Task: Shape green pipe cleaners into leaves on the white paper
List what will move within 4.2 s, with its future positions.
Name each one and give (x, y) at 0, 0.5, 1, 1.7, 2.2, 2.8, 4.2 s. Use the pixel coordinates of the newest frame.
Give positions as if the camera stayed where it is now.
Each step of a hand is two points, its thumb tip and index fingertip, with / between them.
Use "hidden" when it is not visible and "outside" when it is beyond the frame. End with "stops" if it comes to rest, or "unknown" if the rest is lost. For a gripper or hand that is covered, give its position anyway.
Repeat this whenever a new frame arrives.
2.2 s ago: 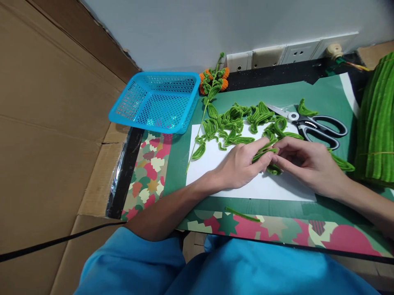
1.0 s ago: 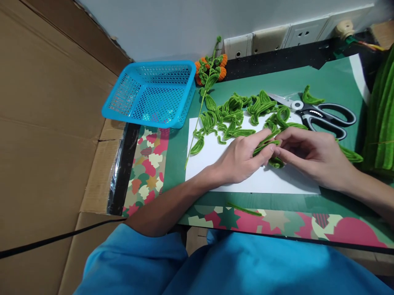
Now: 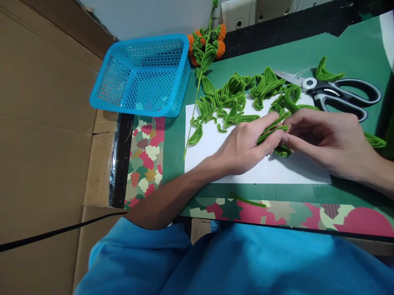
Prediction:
folded green pipe cleaner: (271, 131) (269, 130) (267, 130) (267, 129) (275, 130) (268, 136) (264, 124)
left hand: (287, 132)/(276, 140) (287, 132)/(276, 140) (284, 132)/(270, 141) (283, 124)/(267, 142) (286, 133)/(269, 146) (286, 139)/(270, 148) (284, 119)/(263, 133)
right hand: (276, 142)/(283, 141) (275, 142)/(282, 140) (274, 139)/(278, 140) (276, 137)/(279, 142) (286, 130)/(284, 127) (286, 130)/(285, 132) (278, 144)/(283, 136)

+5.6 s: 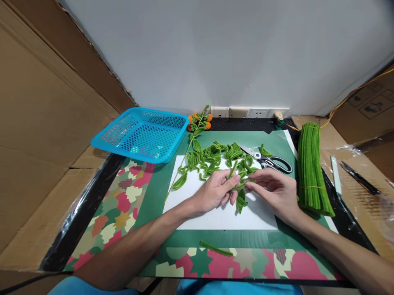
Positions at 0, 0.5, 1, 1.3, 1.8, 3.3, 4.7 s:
left hand: (243, 176)/(237, 188) (247, 182)/(244, 193) (248, 185)/(243, 200) (246, 182)/(239, 196) (246, 183)/(237, 196) (246, 181)/(237, 198) (248, 183)/(241, 191)
right hand: (248, 185)/(250, 179) (248, 177)/(249, 181) (245, 183)/(247, 179) (245, 183)/(245, 183) (246, 183)/(244, 184) (246, 184)/(246, 170) (247, 179)/(247, 182)

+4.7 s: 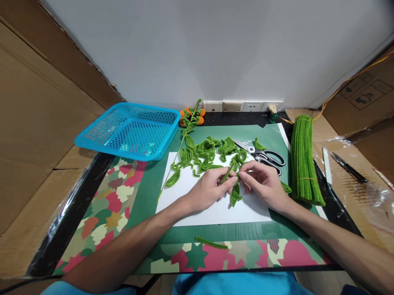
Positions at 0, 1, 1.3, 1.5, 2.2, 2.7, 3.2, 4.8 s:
folded green pipe cleaner: (230, 174) (231, 175) (231, 175) (231, 176) (228, 183) (230, 178) (228, 176) (226, 178)
left hand: (241, 178)/(234, 186) (241, 184)/(235, 184) (243, 184)/(234, 183) (243, 184)/(234, 183) (243, 186)/(238, 190) (241, 180)/(229, 191) (237, 174)/(231, 187) (238, 177)/(235, 186)
right hand: (240, 175)/(240, 177) (240, 174)/(244, 181) (241, 171)/(244, 180) (244, 168)/(242, 175) (247, 181)/(229, 177) (244, 177)/(235, 176) (242, 178)/(237, 175) (240, 178)/(239, 184)

